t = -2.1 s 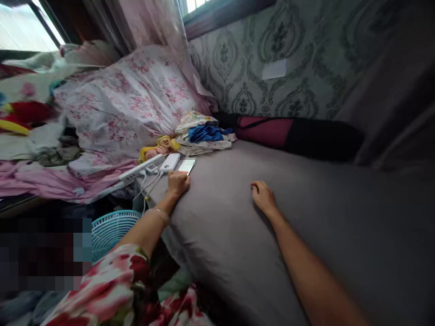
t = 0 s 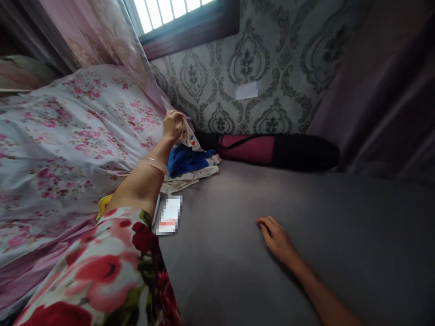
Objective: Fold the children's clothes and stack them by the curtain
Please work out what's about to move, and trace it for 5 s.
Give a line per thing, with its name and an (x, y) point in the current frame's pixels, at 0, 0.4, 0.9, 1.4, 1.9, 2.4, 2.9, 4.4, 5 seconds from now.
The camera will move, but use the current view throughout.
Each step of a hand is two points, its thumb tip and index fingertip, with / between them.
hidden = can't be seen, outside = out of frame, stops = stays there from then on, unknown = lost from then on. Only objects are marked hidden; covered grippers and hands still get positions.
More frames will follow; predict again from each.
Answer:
white child's shirt with colorful letter print: (189, 136) (212, 144) (275, 183) (278, 191) (317, 216) (307, 220) (302, 216) (320, 225) (322, 206)
left hand: (182, 119)/(185, 119) (215, 111)/(217, 111) (279, 142)/(284, 143) (255, 164)/(256, 162) (277, 180)/(269, 177) (291, 194)/(283, 189) (274, 181)/(271, 184) (282, 189)/(282, 186) (264, 148)/(262, 142)
right hand: (262, 225)/(255, 224) (263, 225)/(255, 225) (270, 213)/(267, 205) (283, 208)/(279, 207) (394, 211)/(391, 226) (348, 206)/(343, 201) (324, 200)/(316, 197) (365, 205)/(356, 208) outside

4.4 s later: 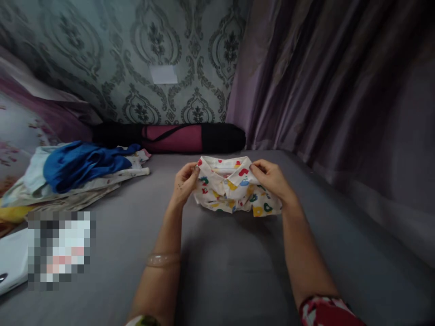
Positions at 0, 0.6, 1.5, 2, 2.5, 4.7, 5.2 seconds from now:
white child's shirt with colorful letter print: (230, 188) (216, 181) (209, 136) (238, 168) (244, 173) (238, 272) (214, 239)
left hand: (202, 168)/(203, 166) (154, 127)/(158, 122) (165, 88)/(163, 91) (183, 119)/(184, 118) (223, 194)/(221, 184) (143, 136)/(150, 146) (184, 181)/(188, 181)
right hand: (250, 166)/(248, 169) (274, 136)/(273, 131) (253, 97)/(254, 103) (241, 113)/(240, 117) (246, 123)/(240, 125) (268, 133)/(267, 136) (235, 175)/(237, 177)

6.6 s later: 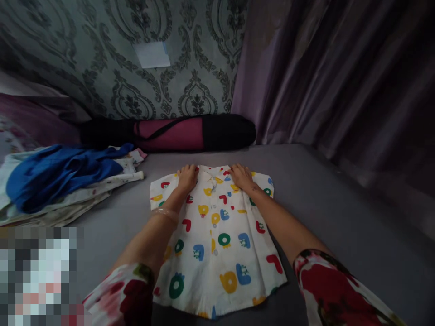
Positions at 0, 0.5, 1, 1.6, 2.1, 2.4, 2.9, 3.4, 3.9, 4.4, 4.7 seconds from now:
white child's shirt with colorful letter print: (216, 235) (212, 233) (213, 230) (212, 235) (212, 231) (212, 231) (212, 231) (212, 230) (211, 230) (212, 226) (212, 226)
right hand: (230, 171)/(231, 170) (260, 176)/(264, 179) (264, 177)/(265, 168) (271, 180)/(268, 179) (229, 186)/(230, 176) (246, 186)/(244, 176) (260, 203)/(257, 197) (272, 260)/(279, 266) (274, 261)/(282, 270) (222, 264)/(217, 235) (224, 229)/(222, 208)

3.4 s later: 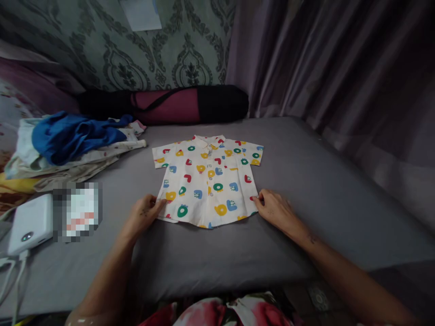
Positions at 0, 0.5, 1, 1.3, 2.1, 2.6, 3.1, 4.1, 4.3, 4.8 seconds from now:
left hand: (168, 199)/(160, 205) (159, 202)/(152, 205) (211, 201)/(209, 185) (197, 180)/(195, 167) (191, 166)/(190, 160) (198, 202)/(194, 185) (161, 210)/(162, 197) (198, 216)/(199, 196) (205, 198)/(206, 194) (223, 198)/(219, 182)
right hand: (255, 198)/(260, 203) (257, 198)/(262, 204) (217, 200)/(213, 184) (219, 179)/(218, 167) (222, 163)/(223, 154) (225, 202)/(221, 186) (236, 229)/(226, 214) (211, 252)/(198, 235) (215, 191)/(206, 193) (210, 159)/(210, 151)

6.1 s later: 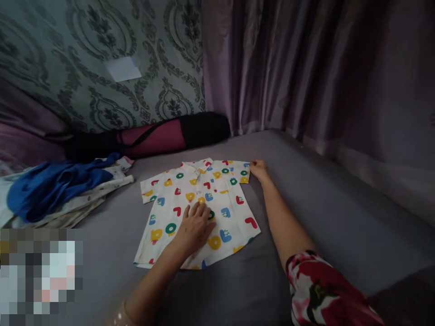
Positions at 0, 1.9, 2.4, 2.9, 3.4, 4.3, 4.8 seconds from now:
white child's shirt with colorful letter print: (198, 208) (187, 213) (183, 213) stops
left hand: (214, 223)/(213, 213) (231, 232)/(236, 221) (224, 231)/(230, 229) (225, 235)/(229, 240) (226, 237)/(231, 222) (227, 236)/(227, 222) (211, 227)/(213, 216)
right hand: (250, 164)/(249, 165) (231, 157)/(231, 155) (215, 157)/(214, 153) (200, 167)/(203, 163) (207, 179)/(209, 170) (203, 168)/(208, 161) (200, 170)/(205, 162)

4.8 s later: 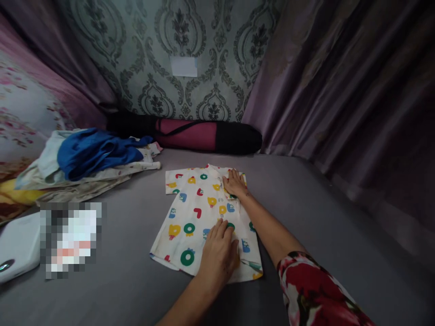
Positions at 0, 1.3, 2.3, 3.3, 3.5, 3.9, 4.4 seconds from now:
left hand: (233, 242)/(236, 230) (228, 237)/(229, 228) (224, 236)/(228, 232) (201, 223)/(201, 218) (180, 215)/(178, 211) (170, 217)/(169, 218) (169, 218)/(169, 222)
right hand: (224, 177)/(230, 171) (216, 173)/(216, 167) (231, 207)/(233, 194) (254, 301)/(241, 257) (264, 307)/(244, 274) (209, 219)/(202, 220) (167, 181)/(167, 180)

